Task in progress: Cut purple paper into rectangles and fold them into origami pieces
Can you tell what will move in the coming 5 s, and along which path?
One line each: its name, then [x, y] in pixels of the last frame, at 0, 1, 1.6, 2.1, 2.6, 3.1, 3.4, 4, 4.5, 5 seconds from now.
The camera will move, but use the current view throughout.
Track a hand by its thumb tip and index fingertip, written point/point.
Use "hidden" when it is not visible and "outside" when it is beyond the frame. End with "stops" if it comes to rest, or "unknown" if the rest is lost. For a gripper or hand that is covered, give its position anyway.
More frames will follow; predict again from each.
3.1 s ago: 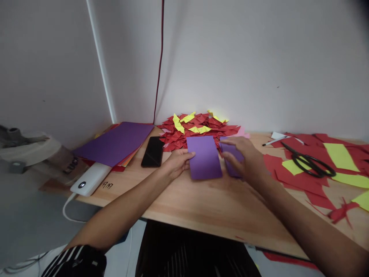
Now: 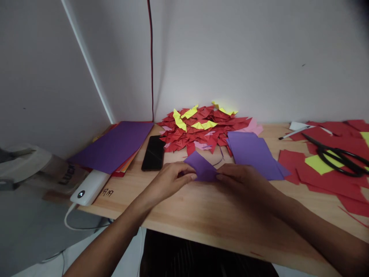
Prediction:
purple paper sheet: [202, 168] [204, 176] [203, 176] [203, 176] [202, 175] [204, 175] [202, 172] [206, 174] [206, 174] [206, 178]
left hand: [195, 175]/[198, 175] [201, 193]/[203, 185] [200, 193]/[206, 187] [200, 198]/[206, 191] [200, 195]/[200, 193] [202, 196]/[201, 194] [202, 197]/[209, 192] [203, 197]/[210, 192] [202, 196]/[207, 194] [202, 188]/[200, 179]
right hand: [218, 175]/[219, 184] [220, 173]/[223, 178] [220, 173]/[223, 177] [220, 173]/[223, 176] [218, 173]/[224, 174] [222, 166]/[223, 171] [222, 184]/[209, 176] [222, 205]/[214, 183] [240, 175]/[233, 172] [239, 184]/[234, 189]

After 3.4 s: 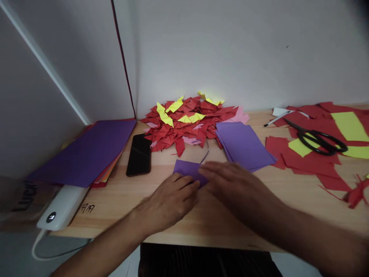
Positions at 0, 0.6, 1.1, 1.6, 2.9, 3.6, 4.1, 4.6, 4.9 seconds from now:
purple paper sheet: [193, 171] [197, 172] [198, 172] [197, 177] [197, 179] stops
left hand: [196, 197]/[202, 191] [196, 198]/[204, 191] [195, 196]/[200, 193] [195, 188]/[191, 178] [189, 182]/[187, 191] [184, 184]/[187, 190] [184, 185]/[187, 189] [185, 184]/[186, 187] [190, 185]/[188, 177]
right hand: [214, 181]/[200, 174] [216, 202]/[206, 180] [231, 168]/[224, 166] [231, 177]/[226, 182] [222, 180]/[227, 185] [227, 178]/[225, 182] [207, 217]/[198, 195] [218, 215]/[211, 190] [218, 215]/[210, 190]

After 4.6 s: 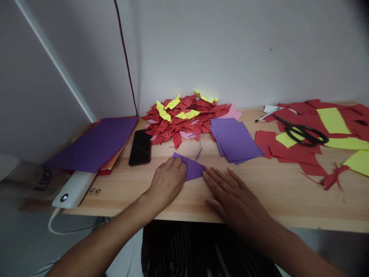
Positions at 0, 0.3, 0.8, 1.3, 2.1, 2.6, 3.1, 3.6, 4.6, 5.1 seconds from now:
purple paper sheet: [190, 168] [190, 168] [182, 175] [188, 179] [190, 180] [188, 182] [179, 187] [179, 186] [185, 196] [187, 201]
thin purple paper strip: [200, 150] [200, 150] [200, 150] [200, 150] [200, 150] [206, 157] [243, 173] [266, 179] [358, 205] [358, 205]
left hand: [180, 171]/[182, 175] [185, 171]/[184, 165] [244, 229]/[222, 180] [229, 235]/[211, 189] [234, 239]/[219, 192] [226, 237]/[213, 194] [204, 236]/[199, 200] [200, 231]/[199, 200] [191, 231]/[205, 218] [177, 229]/[191, 218]
right hand: [209, 196]/[204, 176] [208, 196]/[203, 177] [217, 207]/[205, 190] [225, 216]/[216, 191] [223, 220]/[216, 194] [217, 192]/[209, 172] [252, 220]/[237, 195] unknown

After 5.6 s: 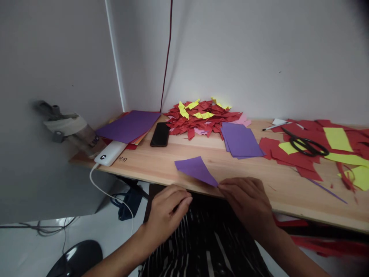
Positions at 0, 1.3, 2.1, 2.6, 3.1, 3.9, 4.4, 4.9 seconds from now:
purple paper sheet: [197, 170] [207, 158] [208, 160] [210, 159] [206, 153] [207, 151] [201, 146] [205, 150]
left hand: [189, 199]/[195, 196] [210, 171]/[213, 182] [202, 162]/[202, 172] [203, 160]/[203, 171] [208, 163]/[213, 169] [208, 162]/[208, 171] [200, 152]/[199, 154] [202, 155]/[203, 156]
right hand: [223, 189]/[219, 190] [213, 178]/[211, 193] [211, 181]/[208, 191] [211, 181]/[209, 191] [213, 179]/[210, 192] [209, 182]/[208, 195] [302, 144]/[303, 146] [300, 145]/[310, 150]

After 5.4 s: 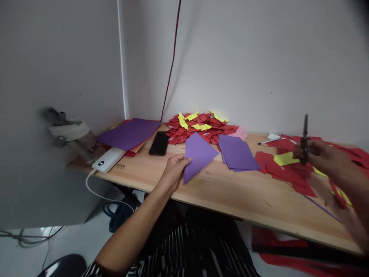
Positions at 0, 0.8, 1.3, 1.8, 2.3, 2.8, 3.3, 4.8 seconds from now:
purple paper sheet: [198, 155] [187, 133] [194, 139] [195, 139] [194, 139] [195, 140] [199, 141] [217, 143]
black scissors: [272, 157] [217, 160] [218, 162] [218, 161] [218, 161] [217, 162] [220, 161] [239, 159]
left hand: [194, 159]/[193, 161] [184, 137]/[181, 140] [190, 143]/[187, 146] [191, 143]/[188, 146] [191, 143]/[189, 146] [192, 143]/[190, 147] [195, 144]/[191, 149] [214, 146]/[209, 150]

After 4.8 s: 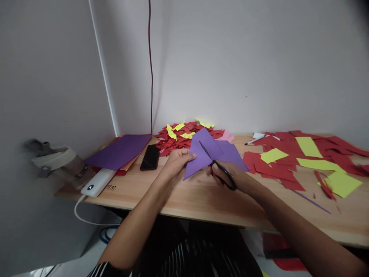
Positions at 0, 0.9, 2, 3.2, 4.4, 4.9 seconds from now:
purple paper sheet: [202, 152] [205, 151] [225, 163] [238, 167] [245, 170] [217, 183]
black scissors: [219, 167] [221, 167] [240, 175] [254, 178] [285, 175] [284, 161]
left hand: [199, 155]/[196, 160] [201, 155]/[200, 159] [225, 167]/[221, 172] [241, 171]/[231, 173] [252, 170]/[231, 166] [223, 178]/[212, 180]
right hand: [210, 166]/[212, 178] [214, 167]/[213, 177] [229, 175]/[233, 189] [242, 177]/[255, 197] [281, 165]/[266, 185] [270, 160]/[286, 174]

